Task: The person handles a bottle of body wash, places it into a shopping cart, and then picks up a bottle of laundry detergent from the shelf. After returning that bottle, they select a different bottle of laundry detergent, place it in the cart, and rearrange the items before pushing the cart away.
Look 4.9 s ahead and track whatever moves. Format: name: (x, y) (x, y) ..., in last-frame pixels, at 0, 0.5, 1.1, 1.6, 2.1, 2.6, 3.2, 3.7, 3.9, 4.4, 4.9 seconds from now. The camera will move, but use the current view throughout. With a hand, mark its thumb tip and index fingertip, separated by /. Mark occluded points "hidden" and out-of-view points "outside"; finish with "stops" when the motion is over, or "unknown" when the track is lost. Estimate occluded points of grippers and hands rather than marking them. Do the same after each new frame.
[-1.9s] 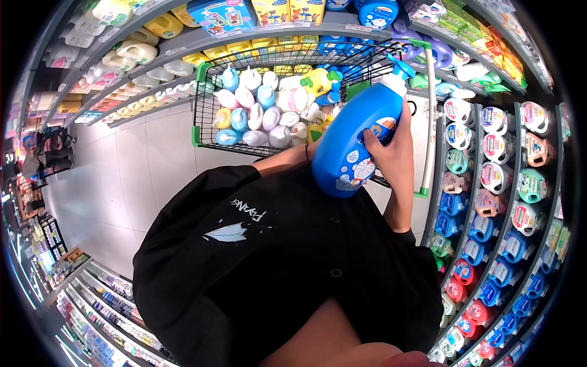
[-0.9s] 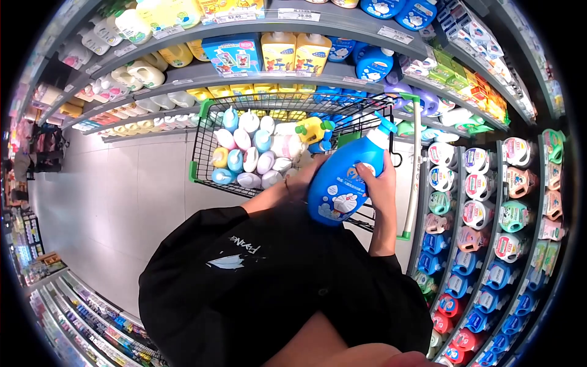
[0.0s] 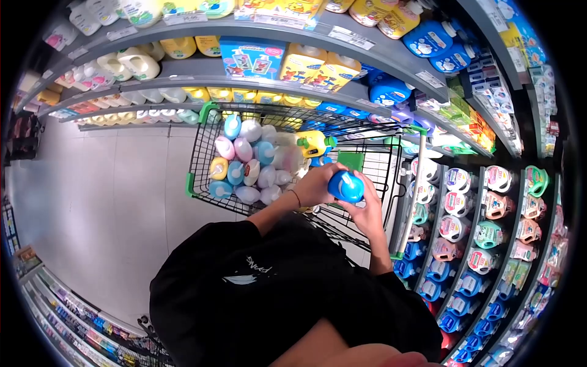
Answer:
blue pump bottle with cartoon label: (346, 186) (379, 137) (377, 102) (384, 91) (374, 84) (369, 81) stops
wire shopping cart with green trim: (298, 168) (298, 168) (298, 168) (298, 168) (298, 168) (298, 168) (298, 168) (296, 166) (294, 169) (297, 176) (280, 195)
left hand: (340, 200)/(347, 170) (371, 149)/(389, 130) (374, 112)/(383, 93) (381, 98)/(390, 82) (370, 90)/(370, 80) (365, 84)/(359, 78) (292, 188)/(289, 173) (267, 218)/(258, 214) (268, 217)/(258, 208) (259, 224)/(254, 220) (249, 237)/(244, 233)
right hand: (340, 202)/(354, 173) (374, 152)/(398, 134) (377, 115)/(396, 100) (386, 103)/(404, 90) (376, 94)/(394, 84) (377, 86)/(392, 77) (368, 104)/(371, 96) (380, 161)/(377, 155) (415, 185)/(420, 177) (404, 213)/(406, 215) (390, 232)/(389, 237)

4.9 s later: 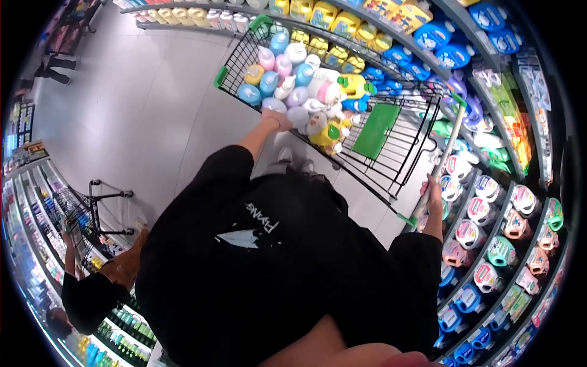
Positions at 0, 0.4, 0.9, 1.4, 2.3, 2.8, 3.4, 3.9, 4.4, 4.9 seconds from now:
wire shopping cart with green trim: (328, 106) (332, 105) (315, 108) (289, 103) (251, 86) (246, 69) (235, 46) (224, 31) (230, 36) (231, 34)
large yellow jug with green pump and frog label: (353, 86) (353, 86) (353, 86) (353, 86) (353, 86) (353, 86) (353, 86) (353, 86) (353, 86) (282, 56)
left hand: (287, 125)/(281, 123) (280, 131)/(276, 131) (270, 145)/(262, 139) (262, 142)/(251, 142) (230, 125)/(225, 129) (220, 109)/(218, 113) (206, 80)/(203, 85) (199, 63)/(196, 71) (200, 67)/(193, 74) (199, 69)/(192, 73)
right hand: (429, 175)/(427, 181) (421, 174)/(424, 179) (409, 173)/(412, 176) (398, 165)/(398, 170) (373, 146)/(375, 156) (361, 122)/(363, 132) (340, 100)/(341, 108) (289, 74)/(312, 75) (257, 41)/(257, 42) (261, 36)/(270, 42)

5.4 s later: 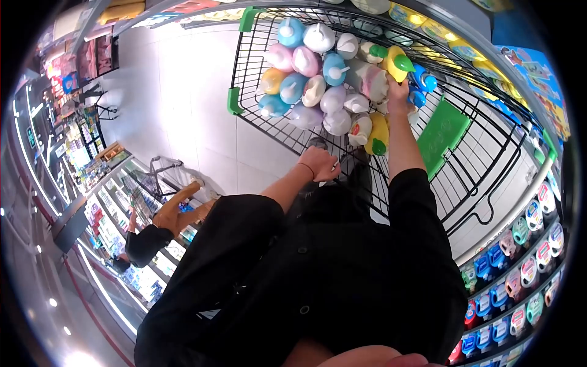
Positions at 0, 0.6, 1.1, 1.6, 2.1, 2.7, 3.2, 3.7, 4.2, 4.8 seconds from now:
wire shopping cart with green trim: (369, 104) (371, 99) (378, 97) (386, 103) (385, 87) stops
large yellow jug with green pump and frog label: (396, 64) (400, 65) (420, 126) (353, 246) (318, 267) (322, 253) (316, 262) (346, 290) (353, 296) (293, 261)
left hand: (336, 167)/(326, 168) (336, 167)/(326, 167) (337, 168)/(325, 168) (335, 170)/(330, 165) (323, 253)/(346, 262) (326, 254)/(350, 257) (291, 286)/(316, 275) (308, 288)/(335, 275) (301, 276)/(324, 269) (260, 238)/(275, 232)
right hand: (387, 73)/(391, 70) (393, 80)/(395, 74) (412, 146)/(418, 139) (357, 263)/(357, 262) (345, 313)/(342, 312) (366, 275)/(354, 280) (363, 250)/(360, 239) (374, 260)/(362, 265) (366, 274)/(357, 277) (285, 236)/(286, 229)

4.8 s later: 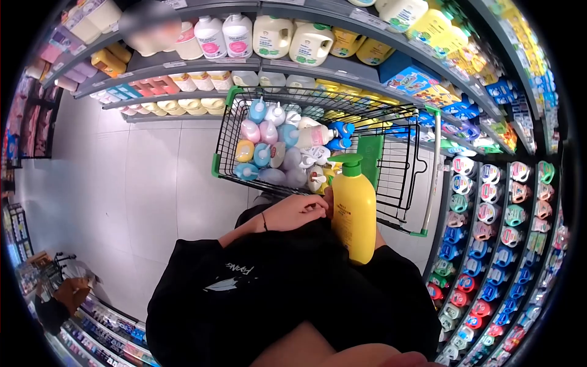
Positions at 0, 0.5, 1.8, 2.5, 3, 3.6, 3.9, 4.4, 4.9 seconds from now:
large yellow jug with green pump and frog label: (354, 213) (346, 231) (370, 328) (389, 331) (423, 326) (431, 323) (438, 332) (452, 329) (471, 304)
left hand: (321, 213)/(326, 209) (308, 219)/(322, 207) (363, 337)/(369, 322) (395, 334)/(392, 327) (432, 325)/(425, 324) (439, 318)/(431, 319) (446, 327)/(439, 331) (456, 322)/(451, 327) (476, 295)/(471, 302)
right hand: (343, 192)/(337, 195) (341, 208)/(331, 206) (375, 322)/(374, 318) (388, 332)/(390, 327) (420, 332)/(420, 327) (430, 328)/(429, 327) (436, 334)/(434, 335) (452, 337)/(453, 335) (472, 313)/(472, 312)

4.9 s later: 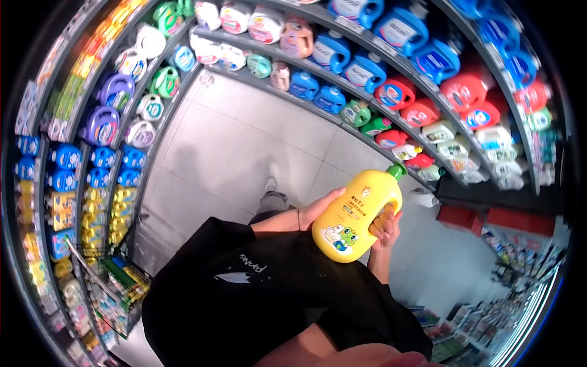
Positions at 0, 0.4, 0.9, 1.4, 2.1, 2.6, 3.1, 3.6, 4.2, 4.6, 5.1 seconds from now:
large yellow jug with green pump and frog label: (358, 215) (317, 148) (314, 66) (319, 61) (259, 148) (224, 250) (177, 285) (153, 305) (175, 326) (156, 332) (161, 351)
left hand: (344, 188)/(361, 200) (291, 131)/(313, 138) (291, 62)/(303, 69) (296, 58)/(305, 68) (241, 164)/(247, 149) (225, 262)/(229, 244) (192, 297)/(191, 282) (166, 320)/(165, 304) (192, 336)/(184, 322) (168, 339)/(165, 327) (173, 358)/(172, 348)
right hand: (402, 211)/(392, 217) (361, 125)/(350, 137) (335, 47)/(344, 56) (331, 46)/(344, 51) (252, 124)/(265, 120) (207, 254)/(210, 246) (158, 290)/(157, 283) (137, 305)/(134, 297) (162, 331)/(160, 328) (143, 334)/(142, 330) (152, 351)/(151, 350)

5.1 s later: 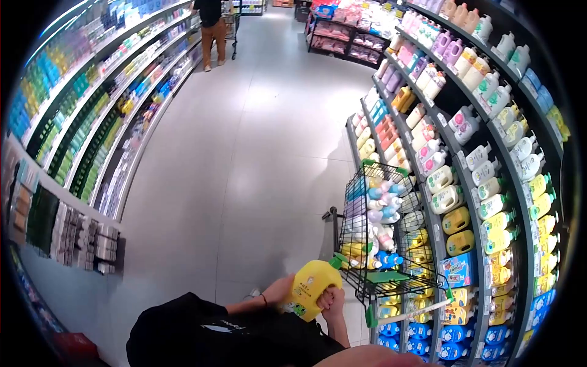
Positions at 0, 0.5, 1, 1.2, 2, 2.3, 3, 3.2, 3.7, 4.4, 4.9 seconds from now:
large yellow jug with green pump and frog label: (314, 288) (344, 218) (385, 214) (383, 221) (383, 195) (405, 207) (461, 229) (462, 232) (458, 238) (457, 244) (455, 245)
left hand: (293, 273)/(297, 282) (329, 210)/(324, 221) (378, 221)/(376, 216) (374, 221)/(371, 216) (376, 192)/(372, 187) (397, 204)/(394, 201) (452, 229)/(461, 223) (454, 233)/(461, 227) (447, 242)/(453, 233) (450, 244)/(451, 243) (446, 242)/(453, 235)
right hand: (330, 286)/(331, 295) (356, 216)/(359, 223) (391, 221)/(388, 221) (389, 233)/(389, 231) (386, 208)/(384, 213) (403, 212)/(402, 221) (455, 235)/(469, 235) (458, 237)/(470, 239) (454, 243)/(464, 244) (430, 244)/(433, 245) (399, 247)/(400, 246)

